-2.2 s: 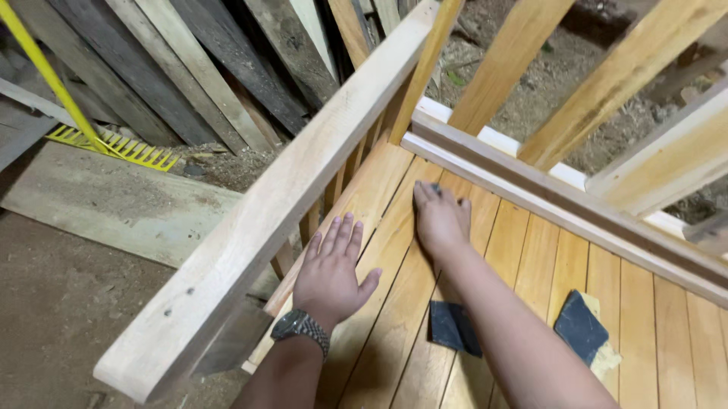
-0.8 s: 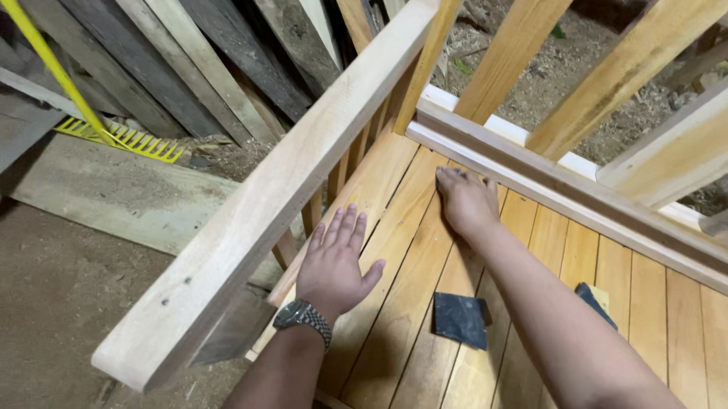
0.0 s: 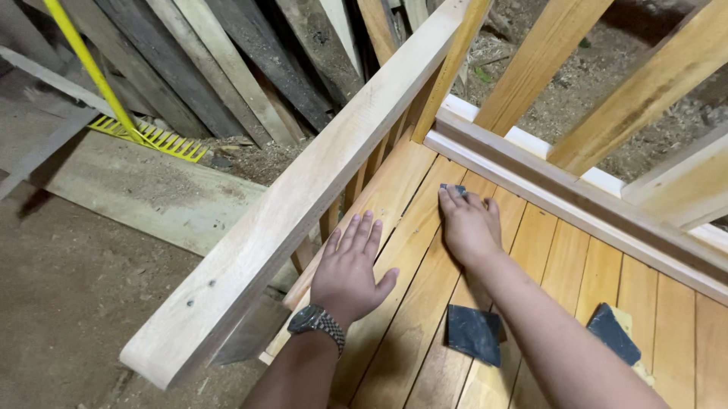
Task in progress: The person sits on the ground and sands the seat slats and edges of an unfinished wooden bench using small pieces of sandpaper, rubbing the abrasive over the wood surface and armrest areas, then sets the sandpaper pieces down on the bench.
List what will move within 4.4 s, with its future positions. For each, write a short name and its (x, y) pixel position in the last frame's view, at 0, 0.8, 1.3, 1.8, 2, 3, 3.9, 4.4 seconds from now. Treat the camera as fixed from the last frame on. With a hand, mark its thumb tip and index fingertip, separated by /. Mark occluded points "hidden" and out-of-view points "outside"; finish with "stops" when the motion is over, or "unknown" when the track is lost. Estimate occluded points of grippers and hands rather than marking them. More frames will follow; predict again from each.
small folded dark gray sandpaper piece: (453, 194) (452, 175) (451, 176) (451, 189) (456, 184) (467, 185) (417, 225) (404, 213)
left hand: (393, 269)/(374, 219) (393, 272)/(374, 221) (393, 271)/(375, 220) (394, 270)/(374, 219) (394, 270)/(374, 220) (393, 270)/(374, 219) (406, 226)/(393, 206) (408, 221)/(416, 207)
right hand: (454, 216)/(446, 190) (441, 186)/(437, 168) (442, 190)/(437, 169) (445, 207)/(437, 180) (456, 203)/(445, 179) (461, 199)/(454, 176) (438, 217)/(430, 212) (468, 232)/(483, 207)

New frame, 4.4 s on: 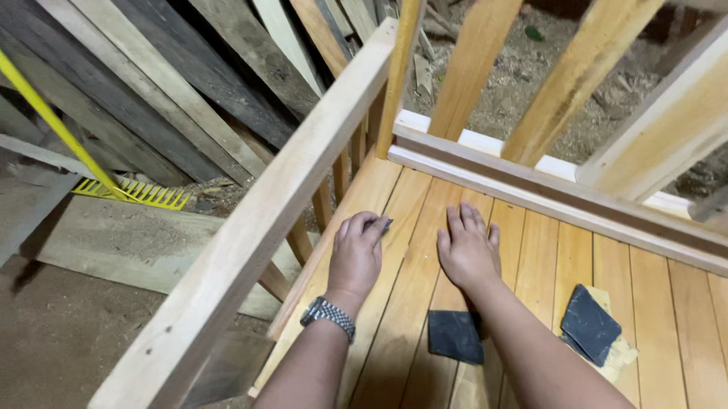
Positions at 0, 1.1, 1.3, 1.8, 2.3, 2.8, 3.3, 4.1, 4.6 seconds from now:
small folded dark gray sandpaper piece: (377, 225) (393, 203) (389, 218) (388, 222) (389, 226) (398, 239) (398, 239) (391, 222) (387, 212)
left hand: (379, 233)/(386, 218) (413, 216)/(420, 208) (404, 234)/(415, 223) (406, 235)/(415, 228) (408, 238)/(415, 231) (399, 221)/(372, 195) (401, 208)/(376, 190) (398, 223)/(404, 209) (390, 222)/(398, 216)

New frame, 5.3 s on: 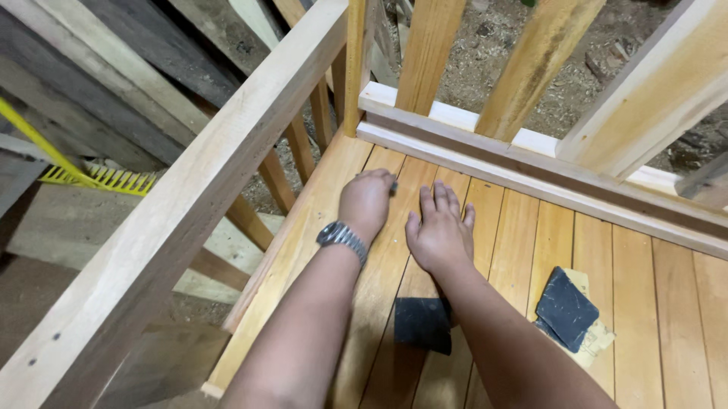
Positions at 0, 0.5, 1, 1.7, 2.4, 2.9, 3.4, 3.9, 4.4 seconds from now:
small folded dark gray sandpaper piece: (382, 185) (384, 178) (389, 172) (370, 200) (362, 187) (361, 200) (358, 217) (407, 203) (426, 202)
left hand: (387, 188)/(394, 185) (391, 185)/(397, 185) (395, 176)/(400, 175) (372, 204)/(385, 197) (365, 192)/(376, 183) (366, 208)/(378, 201) (358, 210)/(360, 197) (392, 210)/(381, 190) (334, 275)/(315, 236)
right hand: (413, 215)/(428, 187) (412, 216)/(427, 188) (412, 216)/(427, 187) (412, 216)/(426, 188) (413, 216)/(426, 187) (412, 216)/(426, 187) (409, 214)/(420, 189) (417, 212)/(427, 204) (424, 213)/(423, 195)

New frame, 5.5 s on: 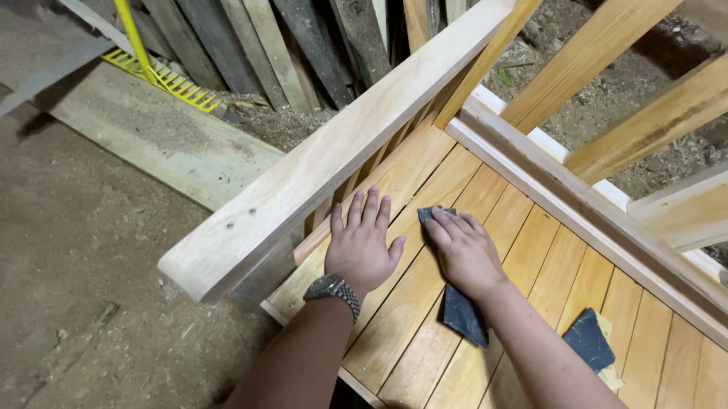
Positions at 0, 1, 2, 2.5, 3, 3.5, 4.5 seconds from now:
small folded dark gray sandpaper piece: (437, 222) (450, 200) (456, 217) (449, 219) (444, 205) (445, 186) (443, 168)
right hand: (433, 243)/(428, 218) (442, 207)/(440, 195) (436, 229)/(439, 215) (441, 233)/(439, 216) (439, 219)/(436, 200) (440, 200)/(435, 184) (431, 179)/(427, 163)

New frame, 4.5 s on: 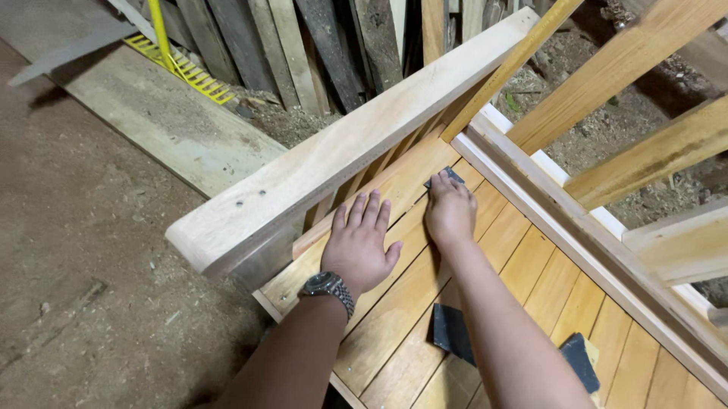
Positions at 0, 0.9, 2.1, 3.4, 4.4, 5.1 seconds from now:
small folded dark gray sandpaper piece: (445, 183) (426, 177) (392, 189) (407, 186) (419, 195) (385, 221)
left hand: (398, 244)/(384, 200) (399, 242)/(372, 196) (378, 274)/(346, 221) (379, 279)/(350, 223) (378, 278)/(360, 226) (376, 276)/(344, 223)
right hand: (432, 193)/(430, 176) (413, 187)/(410, 171) (390, 208)/(380, 186) (399, 206)/(395, 184) (407, 209)/(402, 186) (385, 244)/(373, 221)

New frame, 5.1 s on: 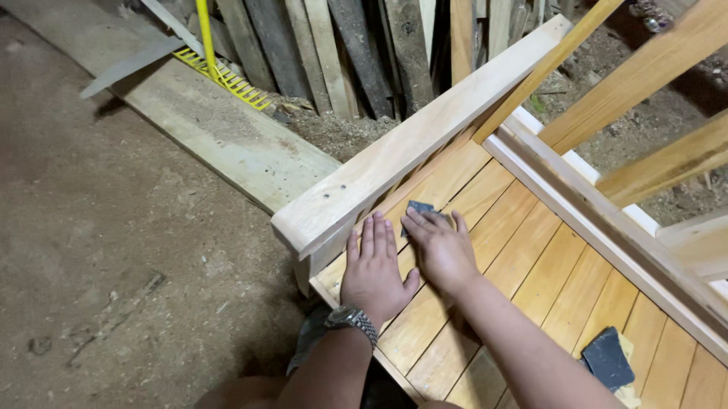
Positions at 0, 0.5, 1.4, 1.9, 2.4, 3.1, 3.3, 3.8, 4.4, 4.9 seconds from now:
small folded dark gray sandpaper piece: (420, 218) (420, 208) (432, 220) (441, 217) (444, 207) (465, 184) (466, 184) (460, 196) (437, 222) (426, 217)
left hand: (414, 269)/(384, 220) (416, 268)/(384, 217) (413, 272)/(398, 223) (415, 269)/(402, 223) (417, 270)/(402, 223) (417, 272)/(403, 225) (418, 273)/(403, 226) (418, 272)/(403, 226) (414, 274)/(393, 223) (395, 287)/(381, 237)
right hand: (420, 240)/(409, 218) (419, 230)/(407, 206) (409, 239)/(417, 214) (414, 235)/(425, 212) (418, 226)/(433, 202) (439, 188)/(455, 175) (433, 191)/(455, 172) (425, 209)/(448, 184) (409, 247)/(424, 214) (396, 244)/(413, 208)

